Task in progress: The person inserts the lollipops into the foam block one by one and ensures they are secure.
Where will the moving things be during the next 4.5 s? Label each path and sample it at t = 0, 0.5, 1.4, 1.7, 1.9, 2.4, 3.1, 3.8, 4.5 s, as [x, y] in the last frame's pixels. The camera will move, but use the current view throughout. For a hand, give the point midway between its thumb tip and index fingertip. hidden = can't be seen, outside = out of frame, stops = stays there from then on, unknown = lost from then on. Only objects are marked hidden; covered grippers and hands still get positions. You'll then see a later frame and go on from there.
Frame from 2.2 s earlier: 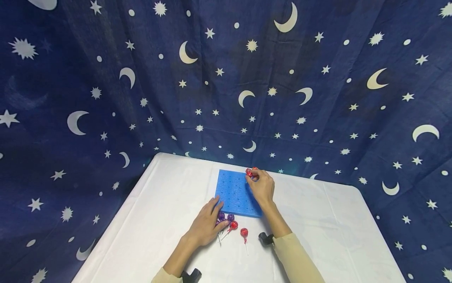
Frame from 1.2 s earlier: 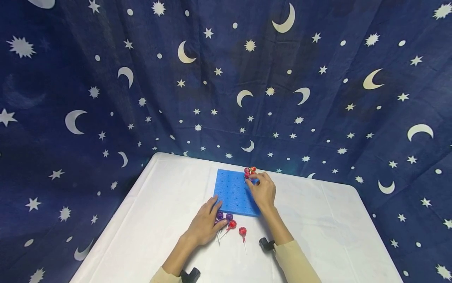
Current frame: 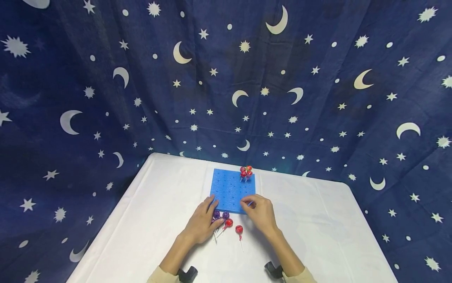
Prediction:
red lollipop: [239, 230] [239, 230] [239, 230] [241, 228] [242, 227] [243, 224] [244, 214] [245, 206] [248, 198]
right hand: [243, 204] [241, 215] [238, 227] [237, 229] [238, 230] [239, 226] [241, 216] [243, 208] [247, 199]

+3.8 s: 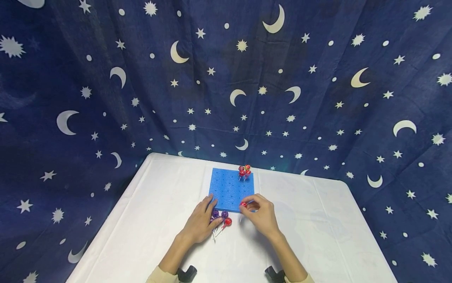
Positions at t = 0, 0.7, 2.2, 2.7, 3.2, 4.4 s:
red lollipop: [244, 205] [246, 197] [247, 181] stops
right hand: [242, 207] [245, 198] [248, 181] [248, 179] [247, 180] [251, 182]

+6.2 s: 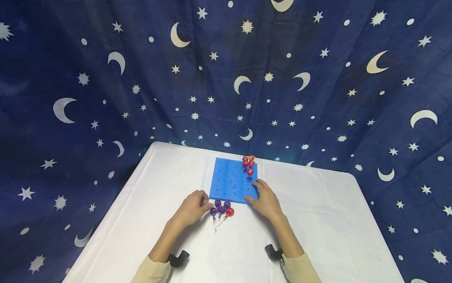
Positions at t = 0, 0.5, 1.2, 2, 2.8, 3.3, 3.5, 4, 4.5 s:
purple lollipop: [213, 211] [212, 210] [214, 203] [212, 186] [213, 175] [216, 171] [217, 168] [217, 164] [216, 162]
left hand: [211, 205] [216, 212] [217, 206] [214, 189] [214, 177] [217, 172] [219, 170] [218, 166] [218, 163]

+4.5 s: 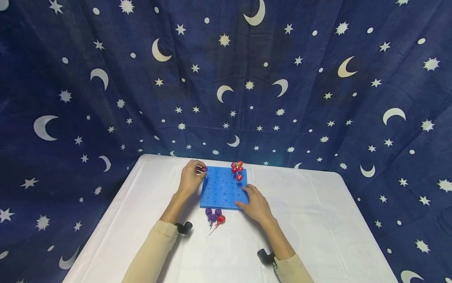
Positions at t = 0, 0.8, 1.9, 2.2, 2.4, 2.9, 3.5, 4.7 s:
purple lollipop: [204, 169] [208, 164] stops
left hand: [206, 171] [210, 165] [211, 164] [211, 165] [212, 166] [211, 166] [209, 184] [212, 213]

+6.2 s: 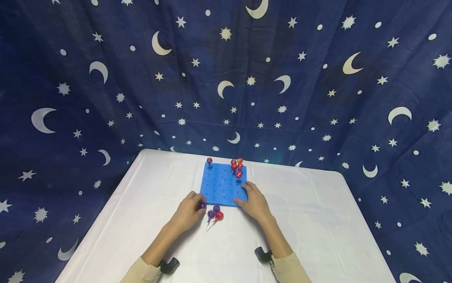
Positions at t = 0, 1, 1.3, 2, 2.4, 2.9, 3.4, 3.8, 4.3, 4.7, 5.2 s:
purple lollipop: [203, 206] [198, 181] [201, 174] [204, 170] [206, 169] [208, 166] stops
left hand: [206, 208] [199, 183] [201, 176] [204, 172] [206, 171] [209, 168] [210, 168] [210, 169] [211, 170] [211, 170] [210, 179]

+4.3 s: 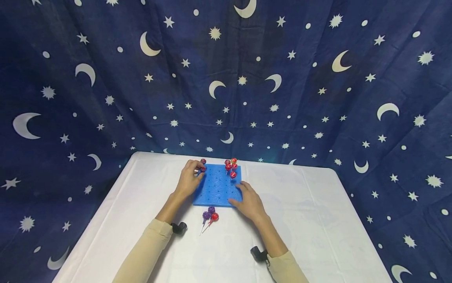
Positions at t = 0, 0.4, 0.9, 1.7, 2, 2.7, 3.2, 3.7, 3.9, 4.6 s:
purple lollipop: [206, 215] [206, 215] [206, 215] [206, 215] [206, 211] [206, 209] [206, 203] [205, 187] [206, 183] [207, 171]
left hand: [204, 171] [204, 171] [204, 180] [211, 216] [211, 213] [212, 212] [210, 206] [209, 189] [210, 185] [210, 173]

